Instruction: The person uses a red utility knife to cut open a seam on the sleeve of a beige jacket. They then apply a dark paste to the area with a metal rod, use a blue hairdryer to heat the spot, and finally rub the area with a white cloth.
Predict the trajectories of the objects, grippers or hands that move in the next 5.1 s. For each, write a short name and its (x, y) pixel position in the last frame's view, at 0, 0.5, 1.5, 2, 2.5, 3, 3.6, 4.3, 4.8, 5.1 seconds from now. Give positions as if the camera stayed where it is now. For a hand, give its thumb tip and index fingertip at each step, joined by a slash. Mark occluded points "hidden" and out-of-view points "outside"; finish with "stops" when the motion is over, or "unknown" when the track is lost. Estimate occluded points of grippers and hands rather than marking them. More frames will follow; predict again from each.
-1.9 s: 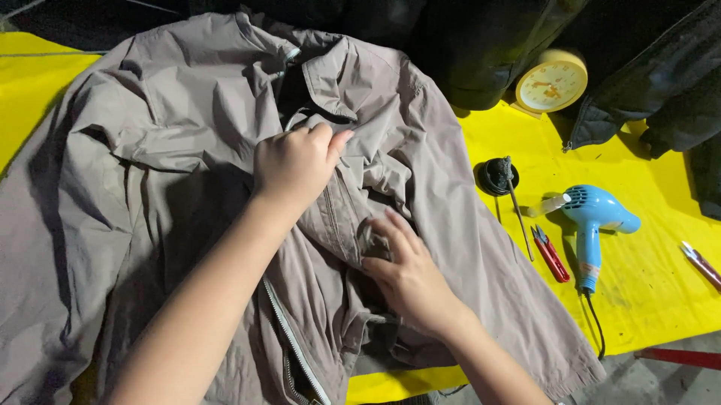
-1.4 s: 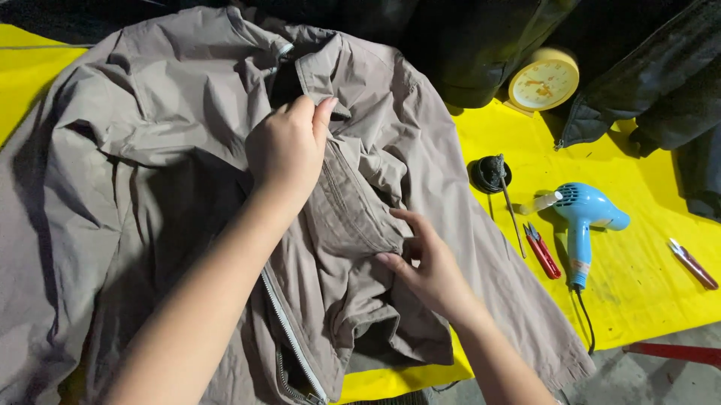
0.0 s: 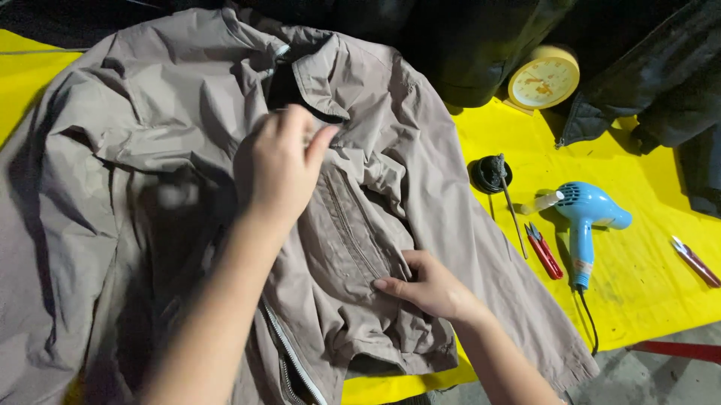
beige jacket: (276, 205) (276, 197) (274, 197) (275, 196) (281, 196) (282, 192) (286, 192) (280, 202) stops
metal rod with dark swab tip: (510, 205) (510, 205) (510, 205) (510, 205) (510, 205) (515, 196) (526, 191) (390, 231) (399, 294) (407, 261)
left hand: (337, 127)/(311, 128) (325, 214)/(313, 213) (316, 218)/(315, 227) (319, 218)/(319, 220) (323, 218)/(317, 218) (292, 208)/(297, 228) (281, 206)/(283, 245) (310, 214)/(315, 211) (303, 210)/(292, 237) (302, 209)/(295, 232)
right hand: (371, 284)/(391, 286) (372, 290)/(385, 297) (382, 255)/(391, 243) (408, 252)/(412, 235) (469, 235)/(495, 217) (525, 224)/(528, 218) (538, 213)/(534, 201) (451, 275)/(438, 252) (445, 336)/(423, 304) (460, 316)/(446, 279)

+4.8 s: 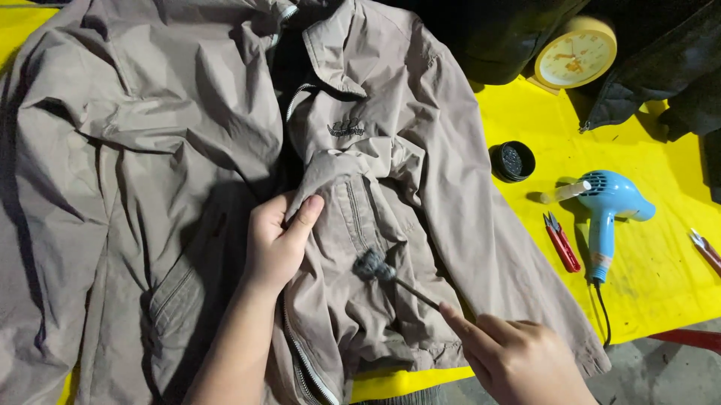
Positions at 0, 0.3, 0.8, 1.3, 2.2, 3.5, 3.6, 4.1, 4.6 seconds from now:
beige jacket: (279, 189) (284, 188) (283, 187) (286, 187) (286, 187) (298, 179) (297, 180) (296, 180) (286, 185)
metal rod with dark swab tip: (417, 294) (434, 263) (422, 295) (389, 228) (409, 269) (543, 193) (537, 182) stops
small clear spray bottle: (568, 191) (568, 191) (568, 191) (568, 191) (568, 191) (568, 191) (568, 191) (576, 192) (594, 179)
left hand: (315, 201)/(302, 229) (313, 199)/(305, 225) (313, 198)/(298, 228) (311, 200)/(315, 203) (313, 199)/(313, 213) (314, 194)/(313, 203) (315, 193)/(313, 205) (316, 194)/(314, 206) (321, 192)/(319, 201)
right hand: (465, 339)/(443, 304) (489, 324)/(476, 285) (470, 336)/(444, 303) (440, 281)/(425, 252) (455, 314)/(438, 283) (603, 217)/(588, 211) (621, 213)/(605, 207) (572, 195)/(585, 175) (649, 147)/(609, 153)

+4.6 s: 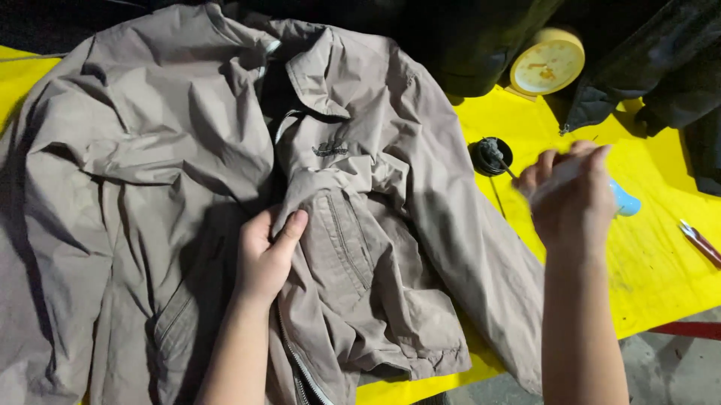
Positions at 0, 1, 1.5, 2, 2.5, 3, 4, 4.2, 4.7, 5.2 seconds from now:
small clear spray bottle: (558, 178) hidden hidden hidden hidden hidden hidden (406, 291) (553, 231) (544, 223)
right hand: (602, 145)/(568, 153) (341, 282)/(357, 270) (345, 277)/(363, 264) (342, 234)/(355, 224) (345, 276)/(361, 257) (328, 272)/(342, 253) (348, 287)/(357, 254) (381, 303)/(400, 280) (541, 216)/(541, 226) (528, 209)/(551, 201)

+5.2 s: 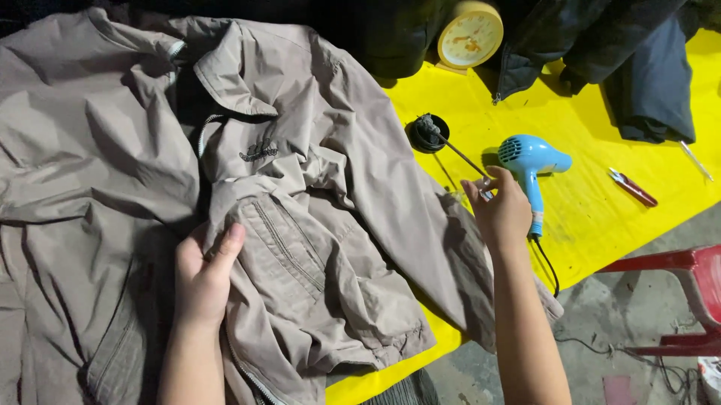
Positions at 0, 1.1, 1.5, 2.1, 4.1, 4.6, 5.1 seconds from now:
beige jacket: (205, 214) (203, 222) (195, 232) (192, 232) (195, 234) (193, 236) (203, 226)
blue hair dryer: (530, 162) (585, 137) (477, 180) (402, 264) hidden hidden (459, 266)
right hand: (468, 180)/(488, 168) (556, 170)/(568, 165) (465, 229)/(458, 229) (421, 290)/(423, 266) unknown

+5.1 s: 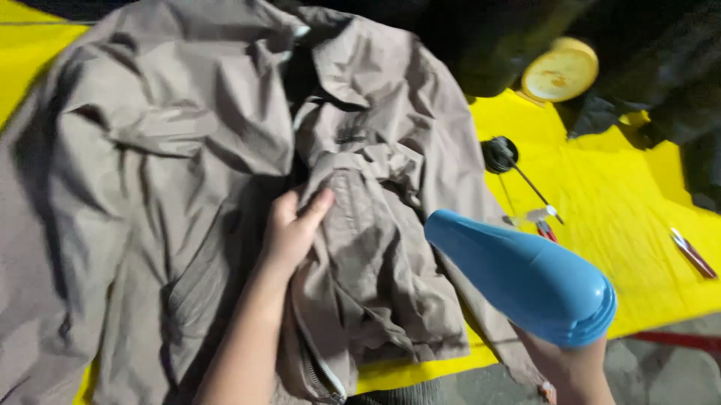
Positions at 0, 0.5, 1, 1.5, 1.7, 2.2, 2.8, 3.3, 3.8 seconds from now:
beige jacket: (293, 191) (302, 180) (317, 161) (326, 158) (326, 161) (326, 158) (322, 158) (325, 158) (317, 159)
metal rod with dark swab tip: (528, 182) (528, 182) (528, 182) (528, 182) (528, 182) (549, 171) (535, 145) (540, 153) (547, 139)
blue hair dryer: (535, 281) (679, 230) (581, 222) (587, 221) (598, 222) stops
left hand: (331, 191)/(323, 189) (328, 189)/(331, 188) (298, 185)/(299, 211) (295, 190)/(289, 183) (305, 193)/(301, 191) (300, 189)/(298, 205) (302, 189)/(308, 204) (308, 188)/(312, 207) (317, 191)/(312, 199)
right hand: (522, 374)/(562, 329) (653, 251)/(668, 258) (588, 238)/(601, 243) (593, 228)/(636, 219) (575, 219)/(583, 203) (602, 191)/(599, 184) (580, 123)/(568, 135) (584, 127)/(573, 139) (617, 136)/(598, 141)

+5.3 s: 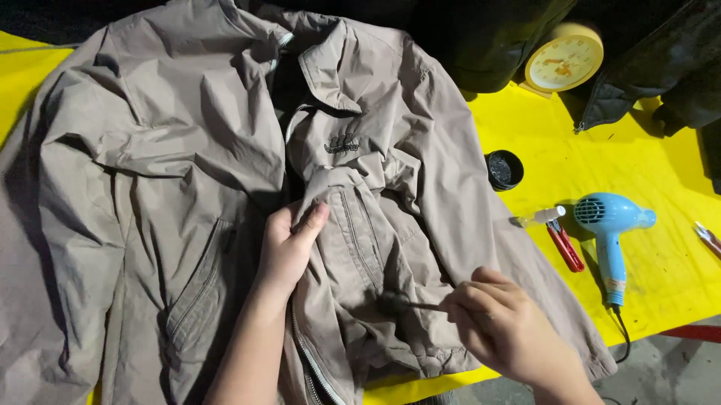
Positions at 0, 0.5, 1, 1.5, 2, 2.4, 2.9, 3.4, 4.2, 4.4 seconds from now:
beige jacket: (284, 200) (283, 201) (283, 200) (283, 204) (284, 203) (282, 203) (284, 205) (290, 198) (298, 194) (299, 195)
metal rod with dark swab tip: (429, 307) (416, 280) (379, 236) (401, 230) (420, 276) (419, 286) (383, 247) (515, 221) (524, 200) (526, 208)
left hand: (324, 207)/(331, 211) (322, 207)/(328, 209) (315, 206)/(319, 218) (316, 208)/(325, 210) (317, 206)/(320, 223) (318, 207)/(320, 224) (315, 206)/(324, 213) (320, 206)/(326, 213) (329, 201)/(324, 202) (324, 203)/(321, 203)
right hand: (454, 309)/(450, 306) (459, 295)/(442, 293) (448, 293)/(426, 270) (472, 276)/(445, 262) (485, 288)/(460, 283) (469, 292)/(448, 296) (461, 293)/(430, 273) (587, 265)/(567, 250) (527, 256)/(557, 221) (550, 255)/(580, 228)

